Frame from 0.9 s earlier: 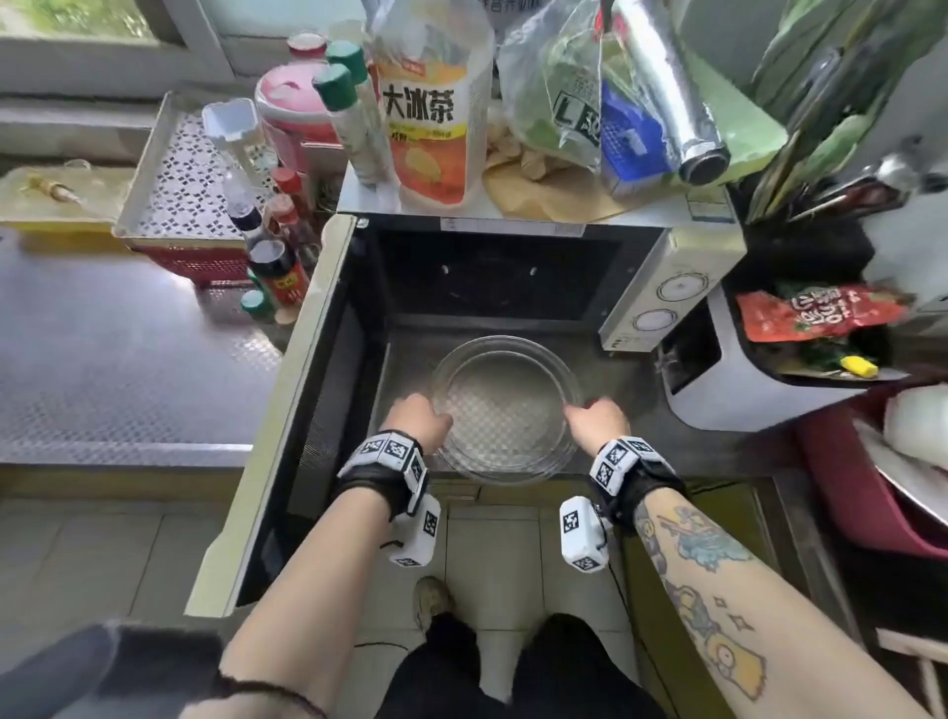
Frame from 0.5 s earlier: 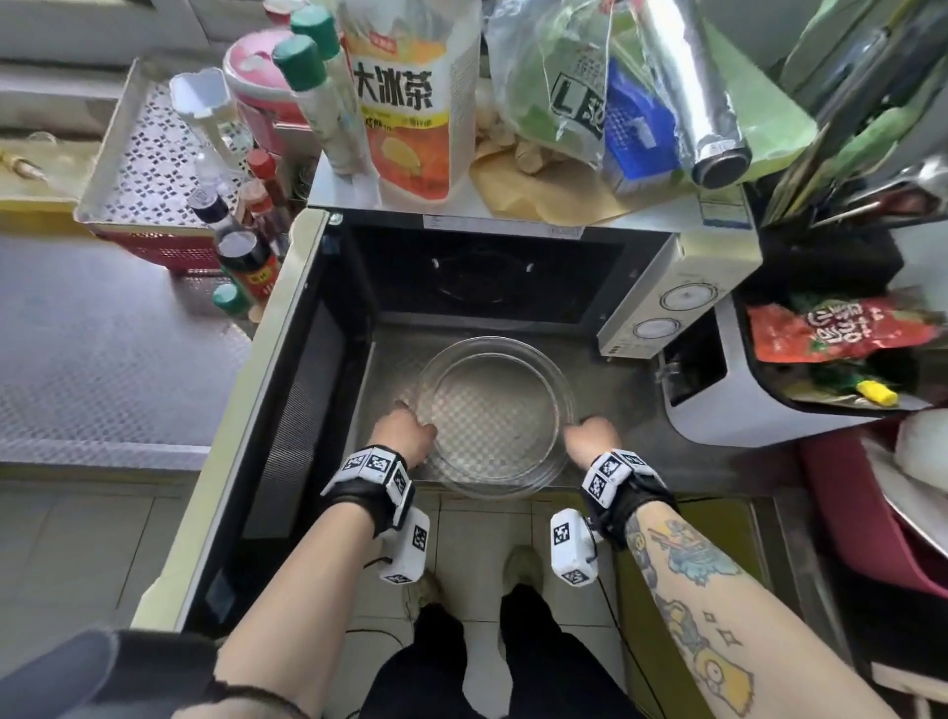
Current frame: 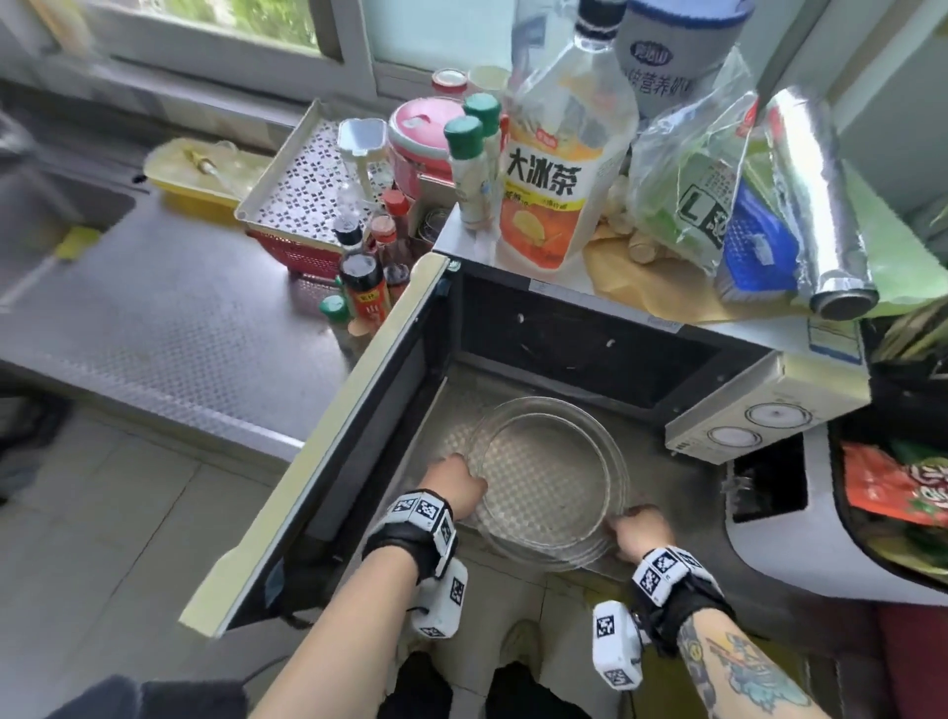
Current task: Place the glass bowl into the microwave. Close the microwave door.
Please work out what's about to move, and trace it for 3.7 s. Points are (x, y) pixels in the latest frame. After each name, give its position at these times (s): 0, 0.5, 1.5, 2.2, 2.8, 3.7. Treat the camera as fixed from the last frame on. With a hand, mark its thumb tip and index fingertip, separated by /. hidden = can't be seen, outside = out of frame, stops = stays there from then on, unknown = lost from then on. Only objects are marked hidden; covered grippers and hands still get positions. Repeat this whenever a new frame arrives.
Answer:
clear glass bowl: (545, 482) (542, 486) (544, 396) (557, 349) (556, 343) (565, 337)
left hand: (483, 480)/(466, 478) (464, 486)/(465, 487) (488, 370)/(483, 353) (515, 343)/(507, 338) (521, 342)/(512, 337) (459, 389)/(451, 350)
right hand: (602, 521)/(613, 529) (608, 531)/(613, 537) (607, 420)/(604, 417) (599, 363)/(599, 376) (594, 360)/(604, 369) (550, 438)/(559, 413)

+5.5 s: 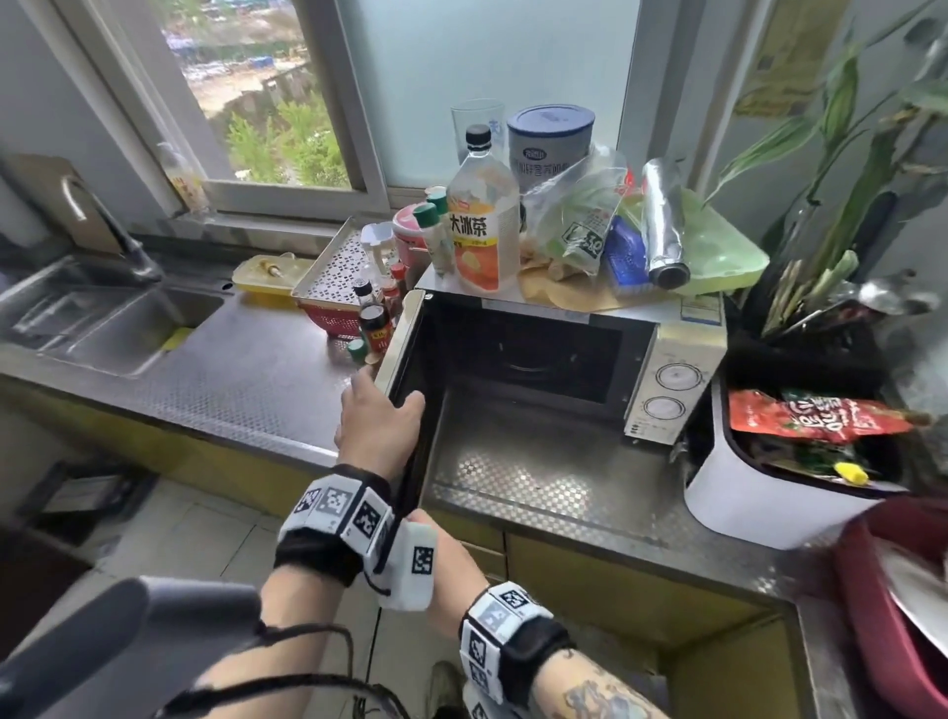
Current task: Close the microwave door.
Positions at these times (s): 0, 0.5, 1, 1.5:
cream-framed microwave door: (412, 415) (404, 422) (459, 408) (513, 376)
left hand: (415, 391)/(370, 368) (416, 412)/(374, 390) (518, 420)/(482, 390) (575, 396)/(541, 344)

